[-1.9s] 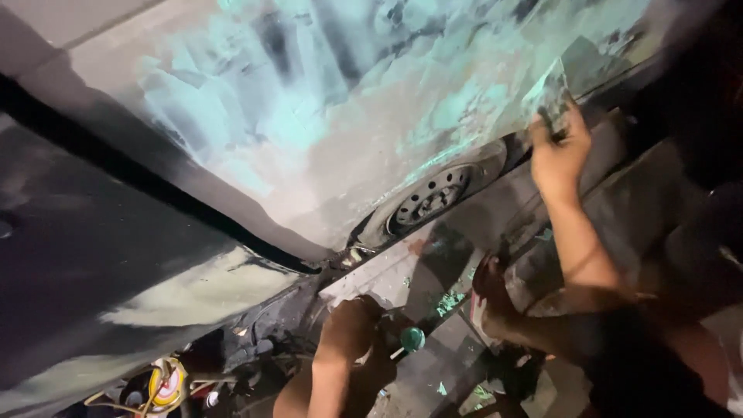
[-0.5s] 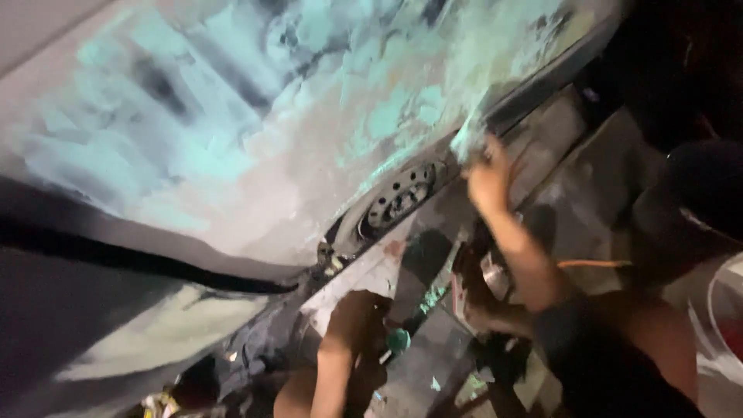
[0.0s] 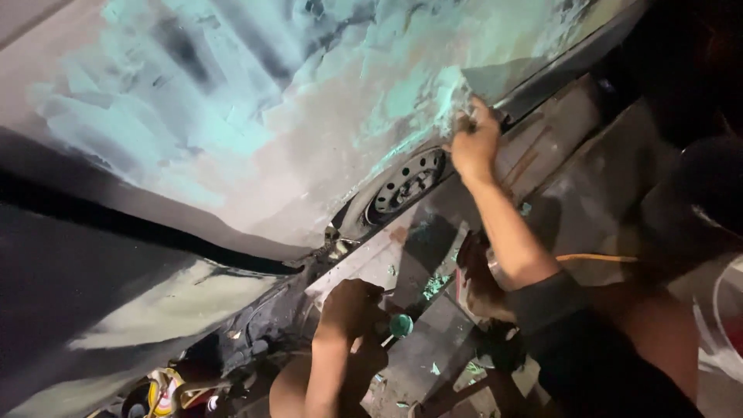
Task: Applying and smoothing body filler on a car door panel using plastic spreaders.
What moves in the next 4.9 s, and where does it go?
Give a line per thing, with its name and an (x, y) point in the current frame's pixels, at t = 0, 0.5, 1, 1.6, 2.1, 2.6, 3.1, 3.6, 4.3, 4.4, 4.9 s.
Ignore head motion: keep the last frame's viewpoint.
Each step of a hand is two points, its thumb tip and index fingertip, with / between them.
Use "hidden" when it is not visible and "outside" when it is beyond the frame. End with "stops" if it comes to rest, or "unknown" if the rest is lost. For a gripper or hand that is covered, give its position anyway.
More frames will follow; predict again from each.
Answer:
gray filler-smeared scraper: (457, 102) (375, 152) (430, 126) (423, 68) (434, 128) (466, 57) (458, 103) (417, 99) (396, 170) (396, 147) (384, 188)
left hand: (378, 304)/(382, 300) (387, 316)/(390, 313) (383, 319)/(387, 318) (384, 326)/(387, 324) (365, 318)/(364, 320) (378, 305)/(372, 310) (378, 304)/(370, 314) (387, 312)/(382, 314) (370, 321)/(369, 318) (369, 329)/(367, 324) (389, 321)/(378, 320)
right hand: (460, 117)/(472, 103) (400, 171)/(393, 148) (436, 147)/(418, 127) (452, 106)/(415, 70) (439, 142)/(417, 129) (478, 93)/(457, 64) (472, 126)/(445, 102) (423, 134)/(399, 115) (411, 188)/(384, 170) (406, 177)/(380, 158) (403, 198)/(374, 177)

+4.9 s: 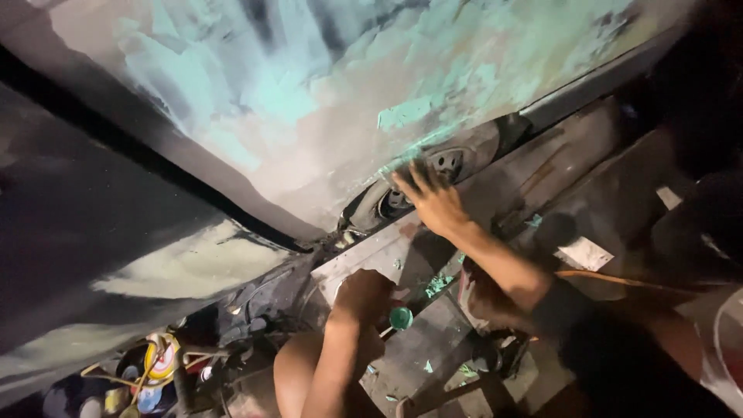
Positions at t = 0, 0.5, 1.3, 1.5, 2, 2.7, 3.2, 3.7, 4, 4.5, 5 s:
gray filler-smeared scraper: (403, 172) (410, 79) (430, 102) (435, 71) (412, 159) (393, 130) (416, 101) (404, 151) (391, 53) (392, 163) (423, 54)
red plastic spreader: (397, 290) hidden hidden hidden hidden hidden hidden hidden hidden hidden (381, 301)
left hand: (393, 302)/(382, 300) (371, 313)/(372, 308) (398, 295)/(387, 297) (395, 296)/(383, 299) (392, 293)/(383, 295) (384, 301)/(381, 296) (388, 305)/(383, 304) (384, 295)/(383, 302) (382, 305)/(375, 307) (389, 298)/(382, 303) (379, 299)/(369, 300)
right hand: (420, 184)/(395, 159) (428, 123)/(390, 91) (434, 136)/(413, 115) (437, 103)/(418, 79) (422, 179)/(403, 156) (402, 157)/(386, 128) (416, 154)/(407, 117) (422, 169)/(385, 143) (417, 96)/(373, 57) (402, 178)/(380, 163) (439, 86)/(410, 64)

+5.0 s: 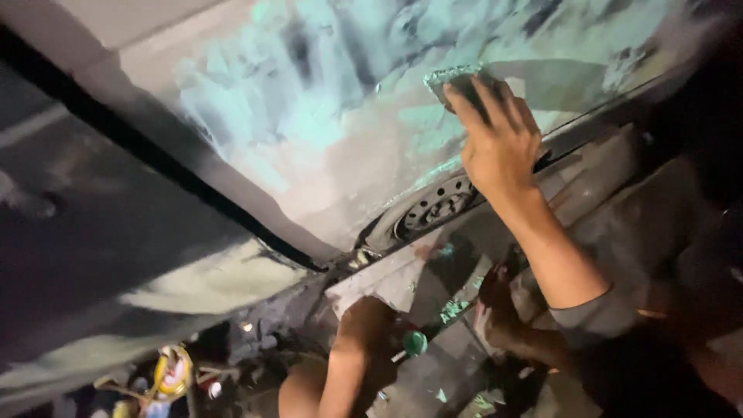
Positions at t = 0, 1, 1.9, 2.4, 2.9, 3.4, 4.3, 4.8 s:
gray filler-smeared scraper: (459, 86) (470, 97) (404, 98) (438, 155) (459, 93) (435, 175) (445, 148) (432, 191)
red plastic spreader: (401, 324) (389, 267) (350, 241) (358, 245) (356, 237) (361, 245) (354, 253) (354, 249)
left hand: (399, 322)/(388, 322) (384, 287)/(391, 283) (336, 252)/(342, 266) (345, 251)/(347, 272) (341, 248)/(342, 269) (347, 256)/(352, 268) (339, 260)/(345, 267) (343, 259)/(350, 272)
right hand: (473, 116)/(445, 95) (471, 138)/(451, 106) (427, 139)/(391, 97) (469, 180)/(431, 149) (481, 130)/(468, 90) (439, 199)/(422, 178) (446, 175)/(428, 152) (443, 214)/(426, 199)

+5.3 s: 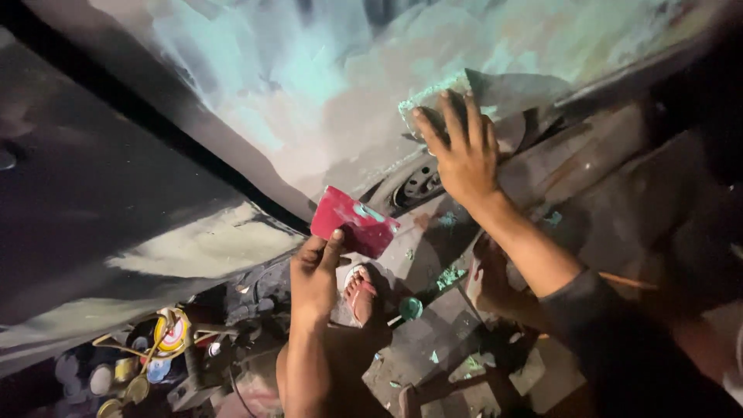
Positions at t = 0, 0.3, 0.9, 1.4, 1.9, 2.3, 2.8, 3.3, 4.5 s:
gray filler-smeared scraper: (440, 104) (436, 158) (433, 175) (433, 179) (438, 181) (439, 187) (437, 190) (420, 208) (446, 198)
red plastic spreader: (354, 222) (364, 213) (368, 213) (360, 214) (364, 213) (365, 212) (365, 213) (364, 214) (391, 218)
left hand: (339, 231)/(348, 240) (348, 226)/(355, 235) (349, 220)/(361, 235) (337, 221)/(348, 240) (341, 221)/(348, 236) (341, 221)/(349, 236) (345, 220)/(356, 239) (342, 222)/(354, 240) (376, 236)/(393, 215)
right hand: (435, 132)/(416, 112) (435, 178)/(430, 166) (454, 191)/(461, 178) (452, 190)/(460, 170) (460, 193)/(469, 179) (455, 197)/(464, 178) (457, 205)/(465, 185) (425, 233)/(432, 210) (462, 210)/(464, 183)

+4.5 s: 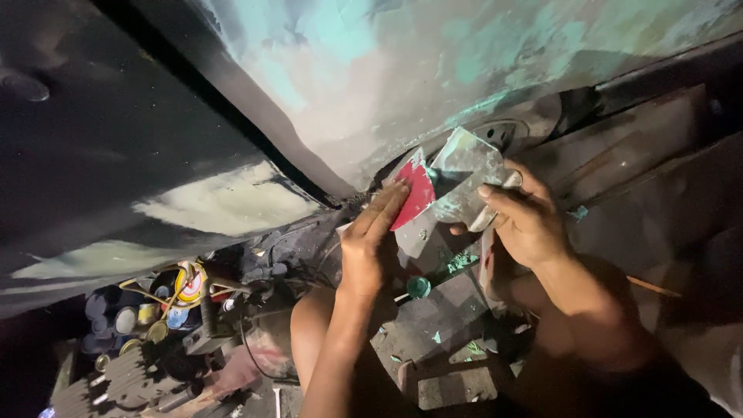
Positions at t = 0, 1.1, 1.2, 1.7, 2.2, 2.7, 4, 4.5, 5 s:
gray filler-smeared scraper: (469, 178) (465, 185) (461, 191) (469, 169) (469, 169) (480, 172) (463, 190) (464, 178) (471, 174)
red plastic spreader: (411, 190) (409, 194) (406, 196) (379, 172) (406, 193) (406, 194) (402, 194) (361, 179) (414, 192)
left hand: (393, 208)/(413, 188) (387, 200)/(395, 213) (386, 200)/(392, 215) (371, 191)/(376, 187) (400, 198)/(410, 185) (391, 201)/(408, 184) (383, 200)/(391, 207) (348, 196)/(357, 203) (409, 209)/(414, 190)
right hand: (485, 191)/(490, 164) (473, 207)/(477, 201) (473, 211)/(475, 201) (484, 174)/(491, 151) (483, 177)/(485, 163) (500, 175)/(500, 161) (476, 210)/(486, 197) (465, 200)/(469, 178) (489, 179)/(492, 162)

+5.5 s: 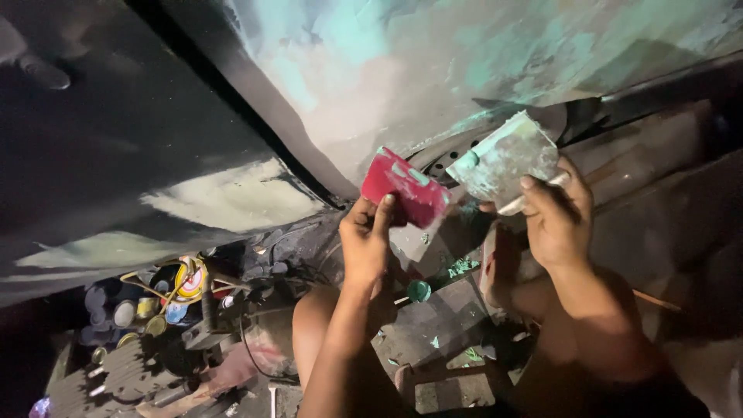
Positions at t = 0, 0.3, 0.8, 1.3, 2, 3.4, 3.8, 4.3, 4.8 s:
gray filler-smeared scraper: (506, 163) (491, 168) (550, 130) (661, 13) outside outside outside outside outside
red plastic spreader: (404, 189) (395, 183) (383, 182) (357, 181) (372, 178) (390, 175) (390, 183) (395, 180) (409, 176)
left hand: (391, 195)/(397, 212) (376, 193)/(381, 201) (366, 190)/(373, 196) (341, 190)/(346, 196) (355, 187)/(357, 200) (369, 182)/(373, 197) (370, 188)/(377, 197) (376, 187)/(383, 199) (387, 183)/(394, 193)
right hand: (525, 181)/(541, 168) (521, 178)/(510, 177) (559, 153)/(559, 153) (662, 47)/(677, 15) (617, 0)/outside outside outside outside (616, 63)/(604, 22)

